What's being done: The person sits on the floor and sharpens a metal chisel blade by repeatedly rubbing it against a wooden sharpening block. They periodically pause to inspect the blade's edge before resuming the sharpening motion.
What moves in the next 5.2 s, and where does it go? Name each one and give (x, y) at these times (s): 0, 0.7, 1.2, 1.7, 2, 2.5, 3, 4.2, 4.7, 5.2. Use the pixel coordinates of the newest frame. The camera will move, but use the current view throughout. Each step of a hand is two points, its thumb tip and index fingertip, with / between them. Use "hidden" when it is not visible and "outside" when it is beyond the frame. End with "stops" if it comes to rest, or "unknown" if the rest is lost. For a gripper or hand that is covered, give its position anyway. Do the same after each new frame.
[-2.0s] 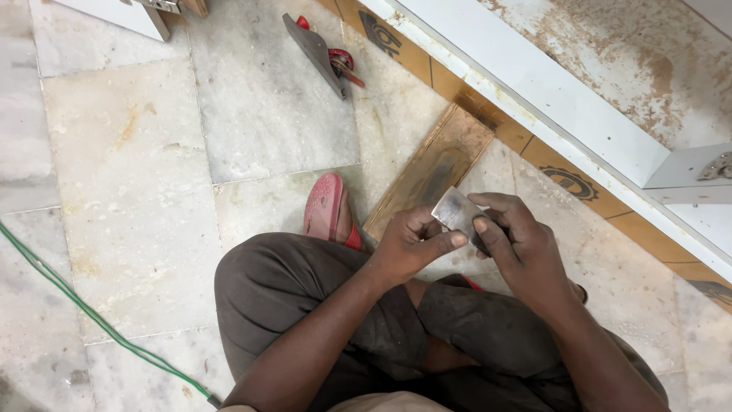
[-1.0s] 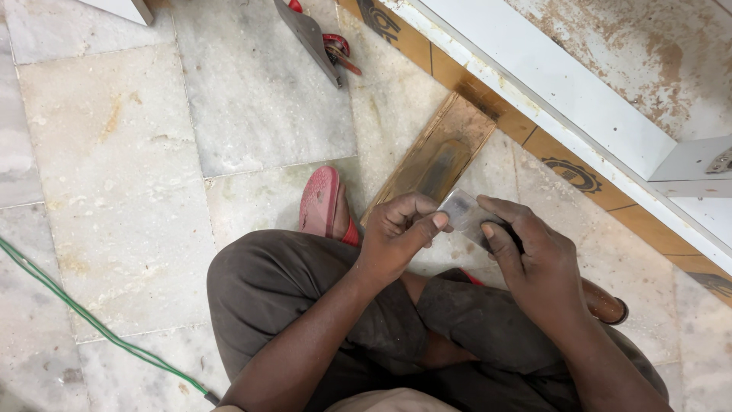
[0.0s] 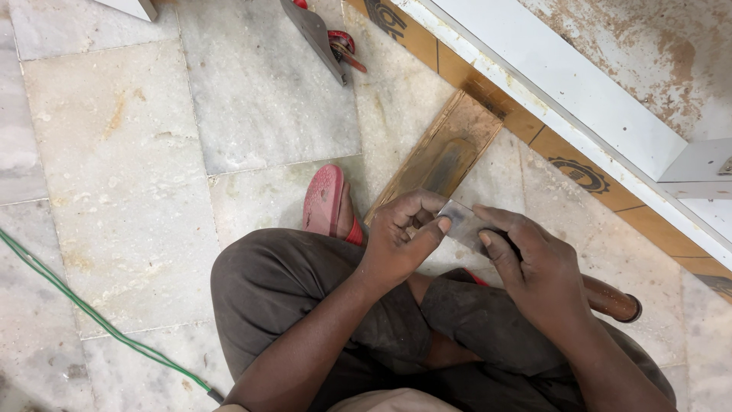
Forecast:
wide metal chisel with wooden handle: (532, 259) (524, 268) (516, 236) (513, 243) (514, 237) (507, 238) (501, 242) (504, 233) (509, 234) (499, 270)
left hand: (444, 224)/(450, 216) (436, 204)/(436, 223) (443, 252)/(446, 207) (437, 252)/(445, 197) (434, 241)/(448, 189) (432, 229)/(452, 179) (425, 236)/(446, 183) (427, 229)/(447, 174) (430, 227)/(458, 174) (423, 284)/(433, 232)
right hand: (483, 240)/(482, 211) (458, 272)/(468, 218) (454, 218)/(459, 186) (456, 216)/(455, 186) (458, 204)/(456, 179) (456, 200)/(458, 184) (448, 208)/(451, 183) (453, 197)/(455, 171) (461, 195)/(465, 172) (433, 242)/(425, 211)

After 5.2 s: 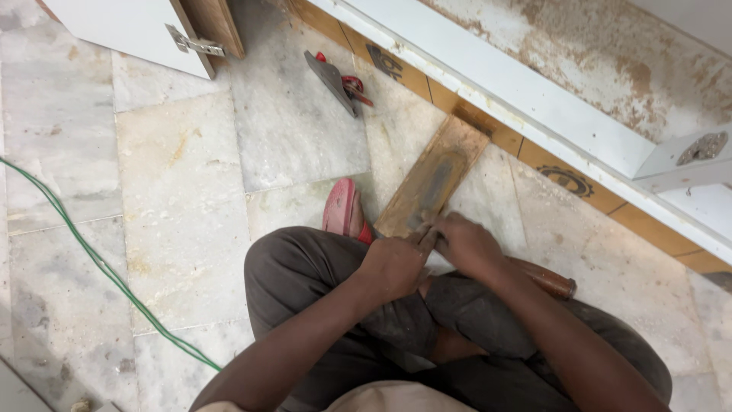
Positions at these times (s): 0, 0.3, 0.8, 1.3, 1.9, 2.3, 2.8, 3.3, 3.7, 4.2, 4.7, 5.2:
wide metal chisel with wooden handle: (494, 261) (490, 234) (491, 235) (491, 236) (494, 237) (507, 218) (510, 212) (494, 222) (498, 231) (505, 214) (504, 213) (491, 239)
left hand: (424, 275)/(431, 228) (441, 267)/(452, 226) (435, 259)/(437, 206) (438, 258)/(435, 204) (430, 265)/(434, 209) (448, 238)/(453, 183) (453, 224)/(457, 171) (432, 249)/(438, 192) (430, 258)/(436, 203) (448, 232)/(450, 179) (444, 232)/(449, 177) (426, 267)/(432, 212)
right hand: (433, 239)/(426, 213) (457, 202)/(456, 216) (453, 203)/(464, 191) (446, 222)/(439, 191) (447, 226)/(435, 195) (462, 205)/(456, 174) (464, 190)/(460, 160) (450, 206)/(442, 179) (447, 222)/(439, 189) (457, 193)/(453, 163) (458, 192)/(453, 165) (440, 224)/(431, 197)

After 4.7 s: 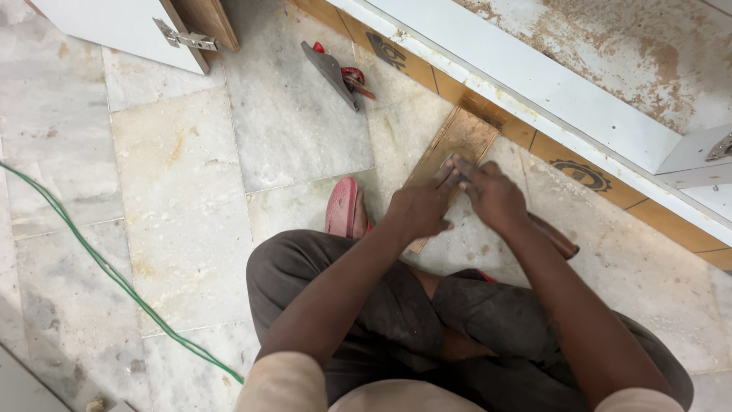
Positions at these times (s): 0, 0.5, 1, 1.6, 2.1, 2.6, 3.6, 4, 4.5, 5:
wide metal chisel with wooden handle: (509, 207) (495, 234) (505, 216) (512, 204) (509, 210) (499, 228) (504, 204) (505, 233) (495, 306) (499, 335)
left hand: (448, 227)/(452, 171) (430, 263)/(435, 207) (443, 248)/(448, 190) (452, 227)/(455, 173) (447, 230)/(456, 177) (433, 260)/(441, 204) (452, 218)/(454, 166) (444, 269)/(445, 232) (462, 271)/(464, 245) (456, 272)/(460, 256)
right hand: (461, 187)/(456, 159) (444, 219)/(434, 192) (455, 203)/(447, 174) (459, 185)/(456, 155) (461, 185)/(459, 158) (449, 213)/(443, 188) (458, 180)/(456, 151) (447, 225)/(442, 176) (487, 255)/(443, 242) (490, 273)/(449, 265)

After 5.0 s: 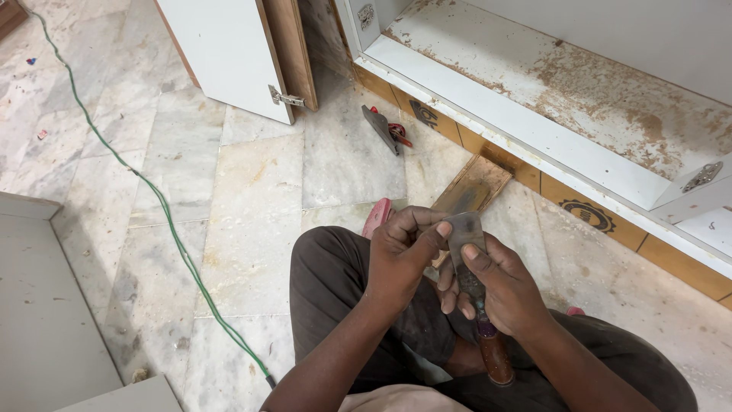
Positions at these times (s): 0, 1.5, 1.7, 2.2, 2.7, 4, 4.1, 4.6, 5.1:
wide metal chisel with wooden handle: (479, 295) (488, 310) (491, 308) (489, 307) (509, 272) (512, 256) (512, 262) (515, 261) (513, 256)
left hand: (442, 228)/(448, 223) (427, 202)/(458, 227) (425, 208)/(455, 223) (441, 226)/(443, 213) (422, 211)/(429, 200) (439, 256)/(454, 220) (437, 259)/(453, 224) (446, 269)/(456, 222) (445, 266)/(457, 220)
right hand: (474, 246)/(446, 246) (473, 254)/(443, 253) (478, 252)/(447, 253) (473, 252)/(444, 248) (498, 229)/(462, 221) (463, 240)/(460, 218) stops

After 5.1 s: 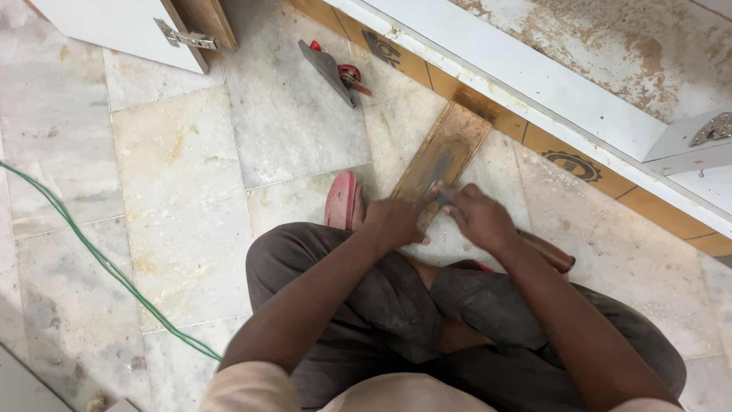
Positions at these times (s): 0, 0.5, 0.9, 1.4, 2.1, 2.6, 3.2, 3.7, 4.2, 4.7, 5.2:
wide metal chisel with wooden handle: (501, 227) (502, 222) (508, 211) (506, 212) (509, 216) (512, 208) (510, 213) (513, 208) (510, 210) (502, 222) (497, 232)
left hand: (427, 244)/(434, 187) (431, 238)/(437, 182) (436, 220)/(444, 169) (430, 223)/(440, 170) (437, 227)/(444, 170) (443, 214)/(450, 160) (443, 222)/(449, 170) (442, 218)/(452, 162) (440, 214)/(454, 161) (429, 224)/(442, 184) (419, 252)/(430, 198)
right hand: (445, 212)/(439, 186) (447, 209)/(440, 183) (455, 191)/(452, 164) (451, 194)/(448, 166) (455, 193)/(453, 166) (461, 183)/(461, 161) (459, 189)/(459, 164) (459, 183)/(459, 158) (459, 184)/(459, 160) (454, 201)/(451, 176) (443, 220)/(435, 197)

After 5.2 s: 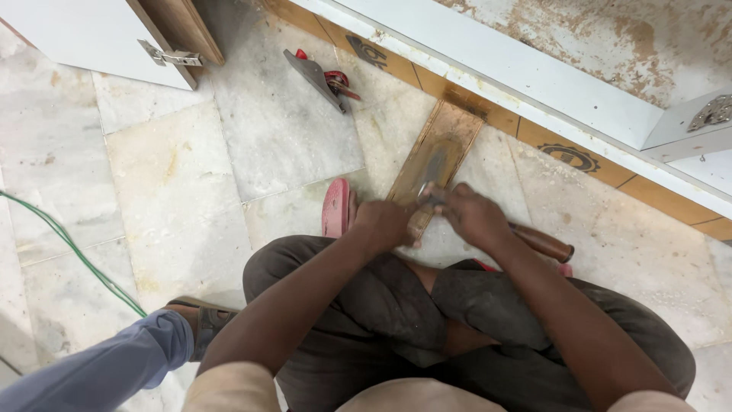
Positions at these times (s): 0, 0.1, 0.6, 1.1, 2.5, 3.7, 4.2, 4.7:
wide metal chisel with wooden handle: (494, 222) (500, 211) (499, 218) (503, 227) (513, 361) (520, 375) (497, 298) (519, 224)
left hand: (416, 245)/(425, 190) (424, 225)/(434, 172) (418, 230)/(432, 184) (420, 243)/(432, 191) (455, 298)/(460, 271) (473, 318)/(471, 292) (457, 230)/(431, 213) (440, 247)/(433, 200)
right hand: (439, 212)/(430, 189) (447, 192)/(441, 167) (445, 202)/(437, 176) (447, 213)/(440, 190) (514, 281)/(464, 278) (511, 303)/(460, 297) (463, 283)/(475, 237) (451, 210)/(451, 191)

